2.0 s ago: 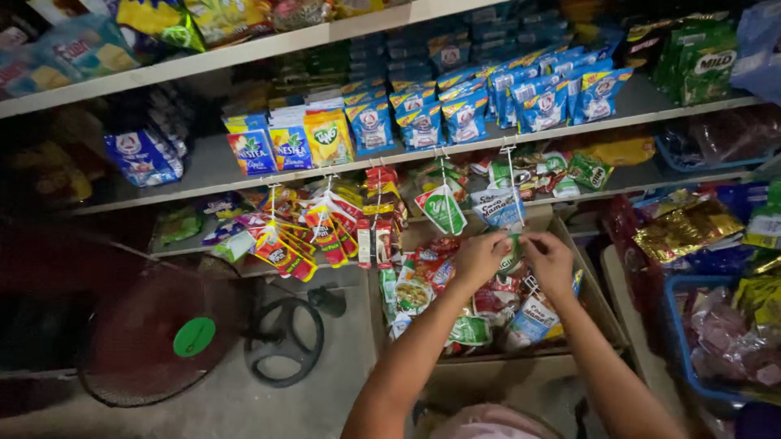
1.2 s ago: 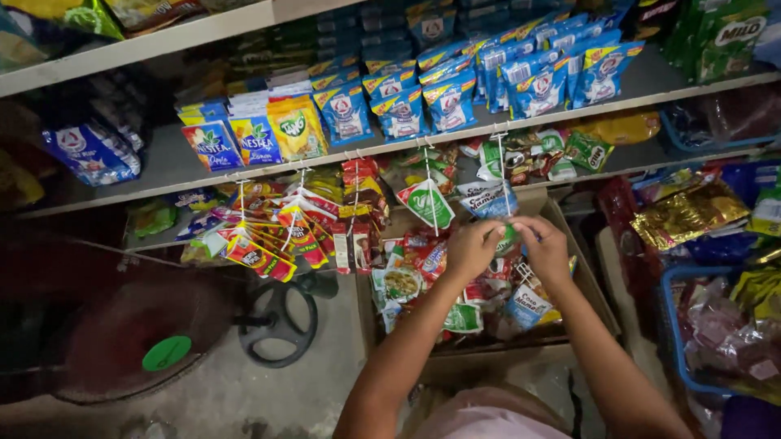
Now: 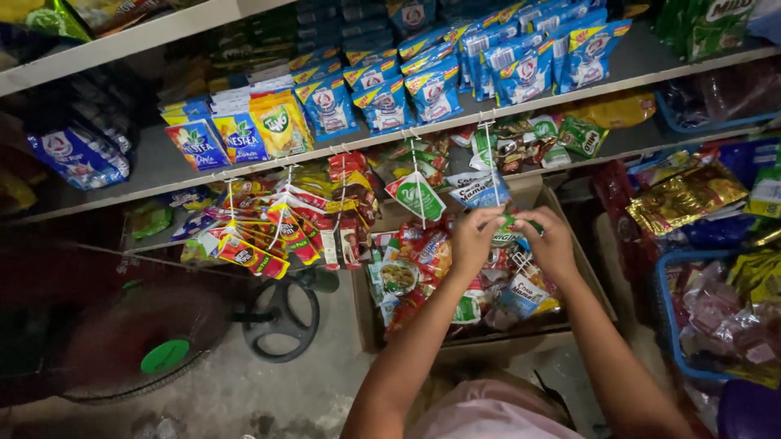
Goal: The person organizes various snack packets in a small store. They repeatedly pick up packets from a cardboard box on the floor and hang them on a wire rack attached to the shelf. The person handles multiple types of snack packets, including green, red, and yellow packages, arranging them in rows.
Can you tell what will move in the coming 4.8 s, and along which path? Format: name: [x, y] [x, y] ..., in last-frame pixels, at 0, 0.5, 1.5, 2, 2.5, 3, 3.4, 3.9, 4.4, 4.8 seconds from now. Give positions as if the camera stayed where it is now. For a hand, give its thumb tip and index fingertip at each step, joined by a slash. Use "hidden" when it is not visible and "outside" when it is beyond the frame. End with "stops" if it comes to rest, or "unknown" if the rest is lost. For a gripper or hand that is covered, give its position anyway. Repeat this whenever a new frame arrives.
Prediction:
green Del Monte Original sauce pouch: [506, 228] [499, 216] [488, 181] stops
green and white vinegar pouch: [465, 310] [465, 310] [465, 310] [465, 310] [456, 308] [452, 300] [436, 258] [432, 235] stops
left hand: [504, 219]/[500, 210] [489, 201]/[485, 195] [463, 240]/[452, 220] [425, 292]/[424, 284] [424, 300]/[412, 283] [421, 284]/[429, 287] [396, 253]/[403, 248] [406, 227]/[409, 228] stops
right hand: [517, 224]/[517, 217] [508, 201]/[510, 195] [491, 213]/[501, 210] [460, 282]/[463, 276] [435, 296]/[436, 291] [446, 281]/[445, 282] [419, 245]/[417, 238] [425, 221]/[423, 216] [420, 225]/[418, 217] [418, 230]/[415, 224]

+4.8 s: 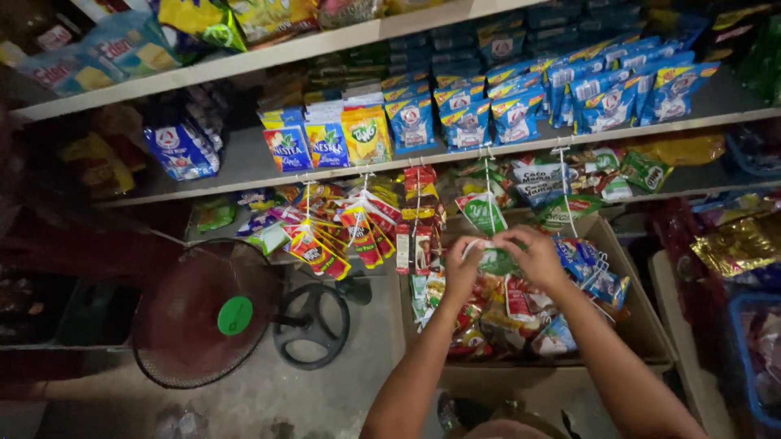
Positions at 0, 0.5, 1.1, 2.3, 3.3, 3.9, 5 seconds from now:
green and white vinegar pouch: [495, 259] [497, 259] [484, 260] [486, 254] [504, 197] stops
red and yellow Datu Puti pouch: hidden hidden hidden hidden hidden [461, 316] [482, 329]
left hand: [482, 242]/[483, 244] [481, 241]/[484, 242] [473, 243]/[473, 244] [476, 239]/[478, 240] [479, 241]/[468, 233] [454, 320]/[455, 313] [475, 326]/[479, 319]
right hand: [501, 245]/[498, 239] [501, 244]/[497, 240] [502, 246]/[497, 238] [497, 240]/[494, 233] [493, 256]/[489, 231] [463, 304]/[466, 294] [482, 332]/[483, 317]

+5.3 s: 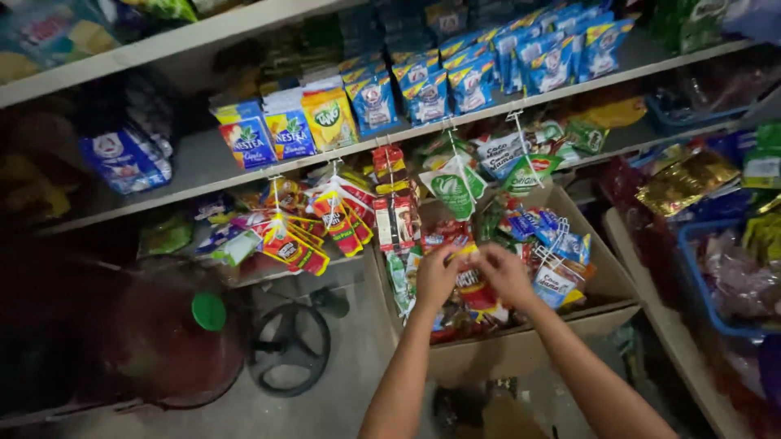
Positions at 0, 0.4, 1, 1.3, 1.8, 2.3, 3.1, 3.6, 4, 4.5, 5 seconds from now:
red and yellow Datu Puti pouch: [472, 279] [490, 227] [478, 218] [475, 214] [461, 180] [453, 181] [438, 188] stops
yellow and white patis pouch: hidden hidden hidden hidden hidden hidden hidden [421, 311] [364, 259] [337, 246] [339, 245]
left hand: [463, 258]/[458, 254] [474, 207]/[471, 206] [466, 209]/[464, 208] [467, 209]/[465, 208] [451, 178]/[451, 179] [446, 199]/[423, 194] [439, 328]/[436, 319] [429, 321]/[422, 309] [367, 259]/[369, 259] [340, 233]/[343, 232] [343, 232]/[346, 231]
right hand: [475, 260]/[474, 257] [484, 203]/[482, 200] [480, 206]/[479, 204] [481, 207]/[476, 205] [471, 211]/[462, 183] [467, 214]/[460, 187] [446, 304]/[440, 297] [427, 320]/[423, 319] [378, 252]/[378, 247] [344, 229]/[345, 223] [356, 230]/[356, 224]

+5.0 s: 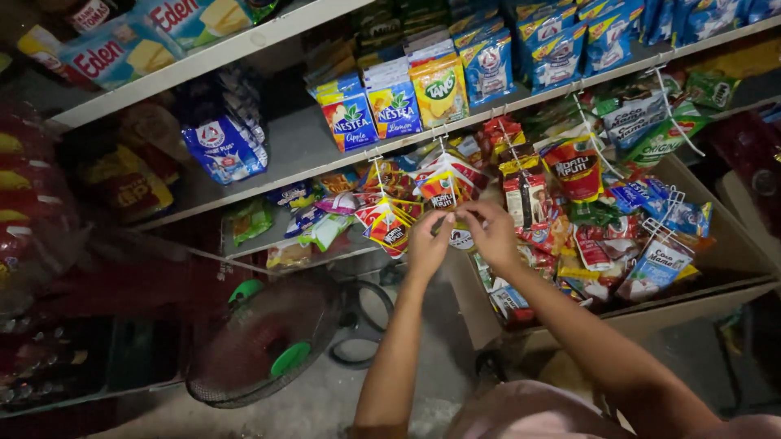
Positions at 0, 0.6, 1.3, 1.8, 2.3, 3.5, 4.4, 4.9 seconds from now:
yellow and white patis pouch: [459, 233] [464, 225] [451, 195] [443, 183] stops
green and white vinegar pouch: hidden hidden hidden hidden hidden [509, 288] [438, 224] [442, 230]
left hand: [452, 216]/[451, 214] [453, 206]/[453, 207] [443, 195]/[431, 191] [523, 305]/[520, 301] [542, 296]/[532, 285] [517, 283]/[512, 276] [429, 208]/[429, 208] [432, 212]/[434, 209]
right hand: [464, 212]/[463, 205] [464, 219]/[466, 208] [464, 234]/[451, 203] [549, 331]/[548, 327] [576, 285]/[565, 277] [526, 278]/[518, 275] [438, 209]/[437, 202] [445, 214]/[442, 199]

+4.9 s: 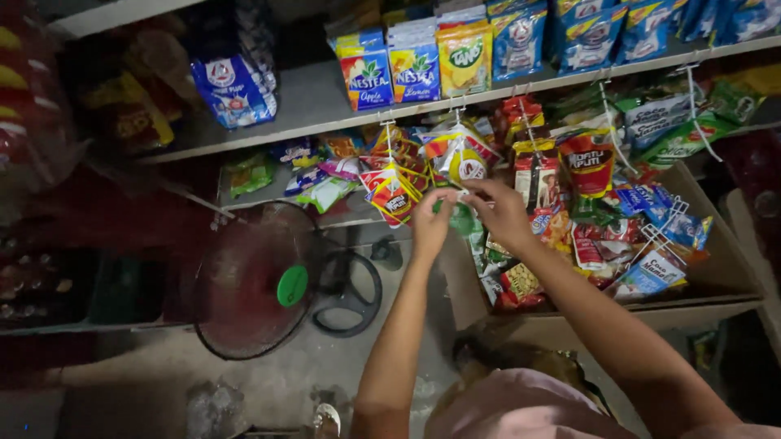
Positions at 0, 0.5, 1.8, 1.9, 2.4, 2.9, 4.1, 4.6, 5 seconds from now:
green and white vinegar pouch: [459, 215] [462, 212] [441, 177] stops
green and white vinegar pouch: hidden hidden hidden hidden hidden hidden [475, 265] [456, 265] [447, 242]
left hand: [454, 194]/[455, 193] [455, 193]/[455, 190] [477, 274]/[479, 272] [481, 281]/[483, 278] [475, 271]/[472, 262] [476, 276]/[474, 268] [460, 287]/[458, 286] [445, 238]/[448, 235] [429, 208]/[430, 202]
right hand: [468, 198]/[467, 183] [467, 193]/[466, 186] [480, 296]/[479, 271] [485, 303]/[488, 284] [505, 283]/[503, 272] [489, 287]/[492, 274] [482, 280]/[487, 282] [463, 244]/[460, 239] [452, 203]/[452, 195]

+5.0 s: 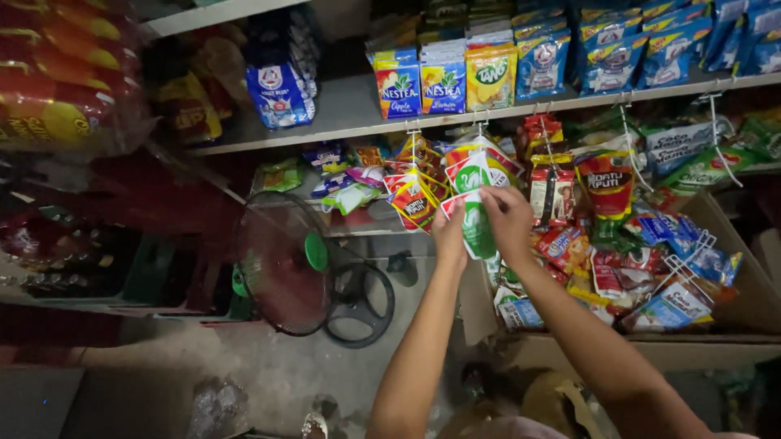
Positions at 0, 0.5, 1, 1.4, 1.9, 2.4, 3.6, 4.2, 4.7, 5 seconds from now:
green and white vinegar pouch: [476, 224] [477, 222] [476, 196] [482, 188] [490, 185] [490, 185] [490, 185] [490, 185] [490, 185] hidden
green and white vinegar pouch: hidden hidden hidden hidden hidden [537, 317] [495, 263] [490, 236] [499, 226] [499, 216]
left hand: [459, 201]/[461, 196] [462, 200]/[463, 196] [463, 187]/[464, 181] [474, 208]/[466, 204] [510, 267]/[512, 269] [519, 283]/[525, 286] [496, 245]/[492, 234] [491, 212]/[487, 207] [499, 206]/[495, 203] [498, 203]/[496, 202]
right hand: [483, 194]/[483, 187] [484, 195]/[483, 190] [493, 213]/[492, 202] [487, 226]/[482, 196] [510, 297]/[508, 288] [552, 310]/[547, 305] [510, 241]/[511, 235] [505, 206]/[504, 200] [517, 213]/[521, 209] [511, 228]/[515, 213]

